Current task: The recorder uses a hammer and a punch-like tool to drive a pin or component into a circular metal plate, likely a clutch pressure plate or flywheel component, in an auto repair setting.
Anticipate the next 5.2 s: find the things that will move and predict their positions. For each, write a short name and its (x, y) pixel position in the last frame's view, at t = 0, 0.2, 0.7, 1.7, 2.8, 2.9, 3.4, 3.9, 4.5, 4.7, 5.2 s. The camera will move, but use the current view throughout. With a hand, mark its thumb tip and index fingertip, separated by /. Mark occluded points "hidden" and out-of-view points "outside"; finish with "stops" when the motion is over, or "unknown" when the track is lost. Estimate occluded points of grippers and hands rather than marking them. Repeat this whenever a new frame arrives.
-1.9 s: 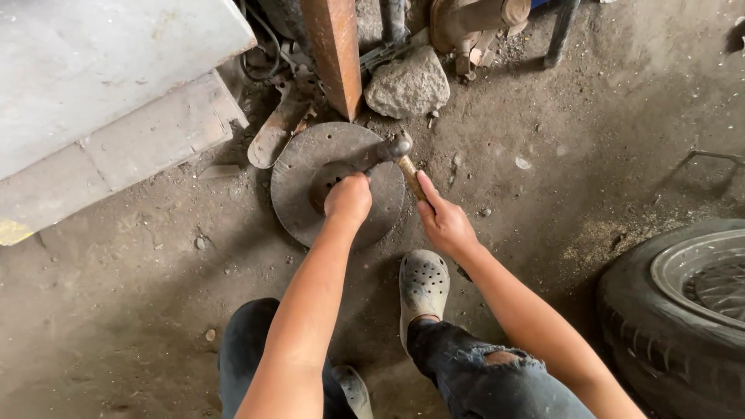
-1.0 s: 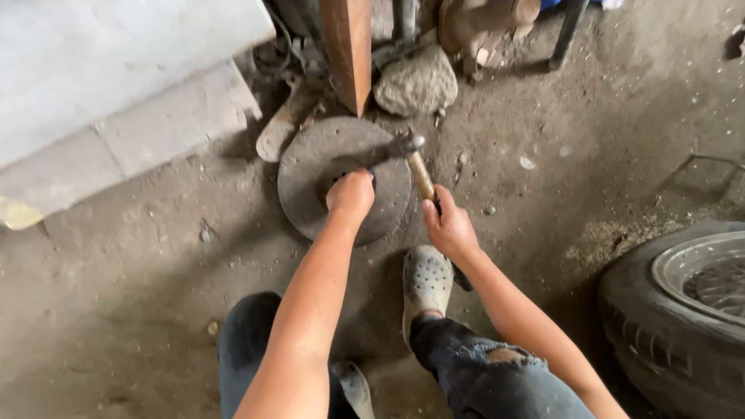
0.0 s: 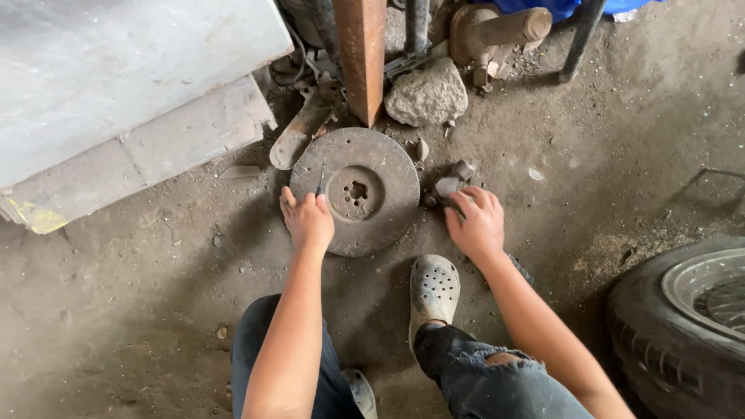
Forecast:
ball-peen hammer with wooden handle: (462, 200) (469, 183) (469, 183) (465, 222) (416, 196) (408, 194) (413, 192) (399, 195) (524, 271) (400, 190) (402, 188)
thin punch tool with dark handle: (320, 189) (322, 193) (319, 194) (369, 190) (368, 185) (366, 186) (368, 184) (367, 188) (368, 182) (369, 184) (375, 180)
left hand: (321, 196)/(315, 199) (323, 202)/(317, 204) (321, 203)/(314, 202) (369, 198)/(363, 201) (366, 194)/(363, 201) (366, 194)/(362, 201) (365, 193)/(363, 202) (368, 195)/(364, 205) (365, 192)/(362, 199) (367, 193)/(365, 201) (373, 182)/(373, 188)
right hand: (450, 211)/(453, 193) (410, 184)/(417, 156) (393, 175)/(412, 151) (477, 248)/(492, 246) (421, 227)/(429, 216) (416, 224)/(425, 215) (423, 226)/(430, 215) (412, 222)/(427, 220) (468, 255)/(445, 229) (412, 219)/(435, 216) (414, 220)/(428, 221)

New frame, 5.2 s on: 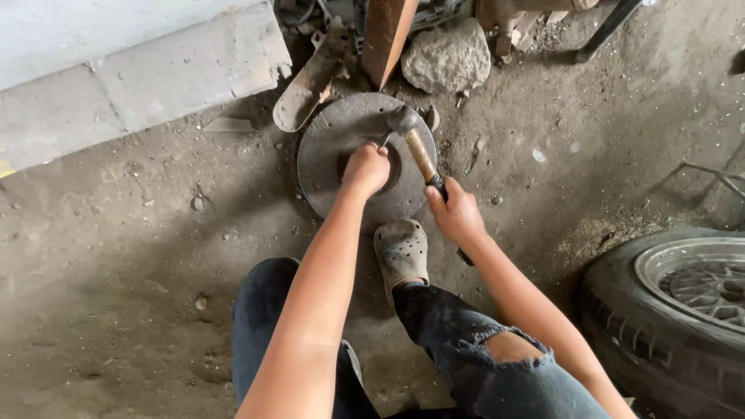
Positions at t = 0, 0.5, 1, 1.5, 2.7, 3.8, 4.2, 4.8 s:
ball-peen hammer with wooden handle: (420, 156) (446, 166) (481, 153) (418, 167) (420, 166) (440, 151) (424, 157) (435, 159)
thin punch tool with dark handle: (383, 144) (383, 142) (383, 138) (384, 145) (387, 140) (385, 137) (382, 146) (386, 172)
left hand: (382, 147)/(379, 153) (382, 150)/(376, 159) (377, 155)/(376, 155) (378, 157)/(379, 154) (380, 155)/(378, 158) (381, 149)/(376, 150) (375, 150)/(372, 155) (383, 173)/(393, 158)
right hand: (427, 191)/(440, 193) (440, 201)/(446, 190) (456, 190)/(463, 176) (425, 193)/(442, 195) (434, 197)/(447, 190) (435, 190)/(446, 186) (426, 185)/(443, 187) (435, 195)/(440, 175)

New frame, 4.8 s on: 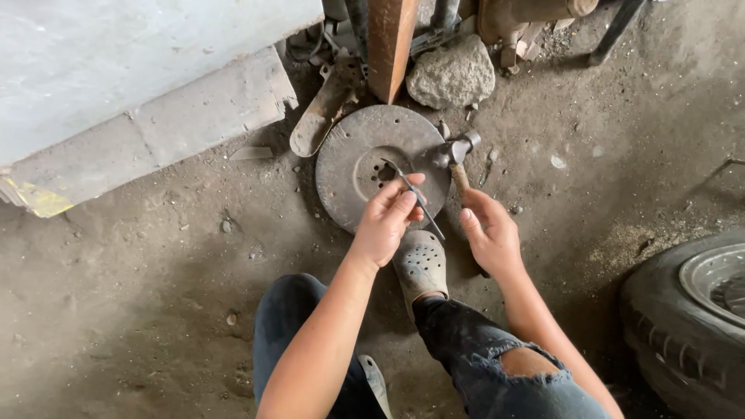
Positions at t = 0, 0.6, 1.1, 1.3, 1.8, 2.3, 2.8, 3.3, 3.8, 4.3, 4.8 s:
ball-peen hammer with wooden handle: (461, 179) (456, 180) (456, 180) (456, 180) (456, 180) (456, 180) (459, 178) (469, 171) (421, 150) (423, 151) (483, 167)
thin punch tool with dark handle: (413, 194) (420, 208) (420, 208) (420, 210) (417, 208) (418, 195) (396, 190) (390, 150) (388, 146) stops
left hand: (410, 196)/(420, 180) (408, 196)/(413, 182) (398, 185)/(411, 183) (395, 184)/(409, 187) (397, 184)/(394, 174) (421, 201)/(427, 196) (393, 190)/(407, 183) (388, 155)/(386, 166) (382, 163)/(386, 167) stops
right hand: (464, 214)/(468, 194) (431, 228)/(426, 226) (427, 220)/(410, 218) (423, 220)/(412, 214) (425, 216)/(407, 210) (435, 204)/(421, 220) (452, 185)/(460, 171) (463, 185)/(473, 169) (432, 174)/(427, 143) (427, 165)/(418, 132) (451, 184)/(446, 167)

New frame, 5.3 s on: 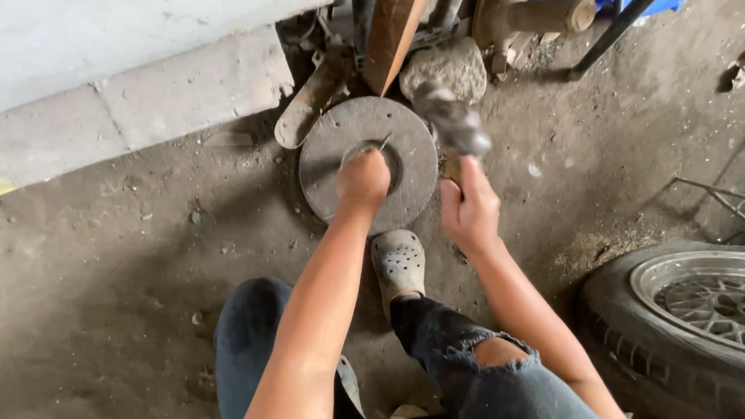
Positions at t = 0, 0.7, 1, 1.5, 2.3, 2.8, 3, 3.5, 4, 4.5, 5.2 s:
ball-peen hammer with wooden handle: (455, 157) (441, 149) (463, 163) (491, 132) (539, 179) (426, 164) (428, 164) (459, 178) (438, 150) (412, 160) (418, 154)
right hand: (450, 184)/(461, 161) (438, 172)/(445, 142) (442, 177)/(451, 155) (471, 166)/(492, 144) (481, 182)/(505, 170) (420, 198)/(431, 156) (424, 206)/(436, 169) (434, 198)/(448, 171) (431, 187)/(449, 156) (418, 190)/(431, 167) (425, 192)/(437, 172)

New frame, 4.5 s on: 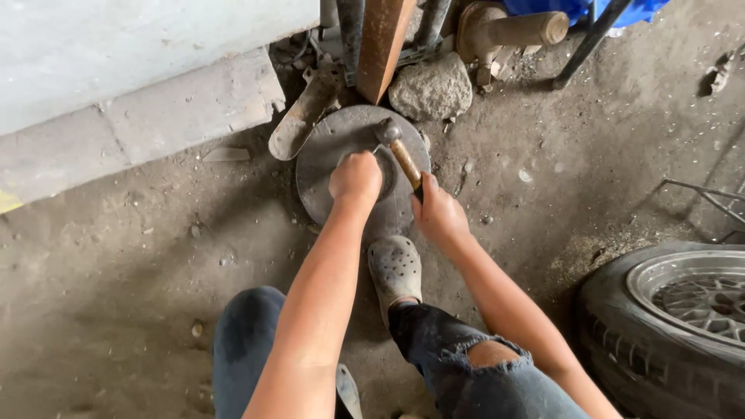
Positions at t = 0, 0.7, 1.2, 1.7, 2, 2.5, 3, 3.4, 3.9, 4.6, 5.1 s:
ball-peen hammer with wooden handle: (405, 162) (411, 156) (573, 207) (439, 143) (569, 201) (473, 133) (411, 162) (418, 187) stops
thin punch tool with dark handle: (375, 150) (375, 139) (374, 141) (374, 135) (373, 140) (376, 136) (370, 159) (364, 184) (399, 221) (385, 211) (389, 218)
left hand: (366, 157)/(368, 164) (367, 157)/(368, 163) (363, 158)/(366, 162) (364, 154)/(367, 158) (363, 155)/(365, 161) (365, 153)/(368, 157) (366, 154)/(367, 158) (359, 195)/(369, 191) (394, 223)/(402, 206) (376, 200)/(383, 197) (369, 196)/(378, 195)
right hand: (412, 191)/(424, 168) (419, 192)/(430, 173) (463, 187)/(486, 169) (435, 182)/(454, 156) (456, 181)/(475, 171) (452, 178)/(470, 160) (420, 207)/(432, 188) (430, 220)/(439, 196) (413, 233)/(418, 217) (393, 230)/(391, 219) (398, 232)/(382, 224)

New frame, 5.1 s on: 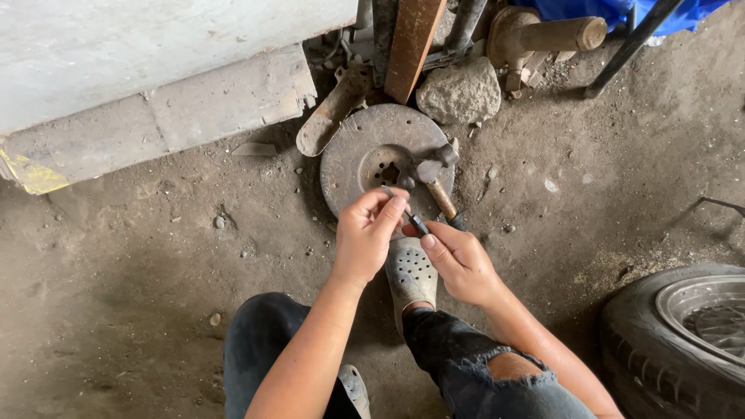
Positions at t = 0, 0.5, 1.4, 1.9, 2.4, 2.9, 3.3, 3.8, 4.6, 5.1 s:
ball-peen hammer with wooden handle: (440, 197) (440, 197) (440, 197) (442, 198) (456, 188) (423, 159) (462, 152) (421, 163) (417, 159) (564, 203)
thin punch tool with dark handle: (417, 223) (412, 223) (415, 208) (379, 180) (385, 154) (387, 140) (387, 140) hidden hidden (387, 140)
left hand: (399, 201)/(408, 201) (388, 194)/(383, 185) (419, 215)/(421, 213) (377, 189)/(387, 185) (379, 162)/(377, 172) (375, 156)/(375, 165) (374, 162)/(377, 168) (375, 153)/(378, 158) stops
right hand: (426, 238)/(409, 230) (426, 237)/(402, 236) (426, 228)/(410, 242) (438, 225)/(457, 192) (455, 224)/(466, 211) (434, 200)/(439, 167) (454, 205)/(468, 173) (429, 198)/(432, 163) (427, 195)/(431, 161) (472, 212)/(479, 193)

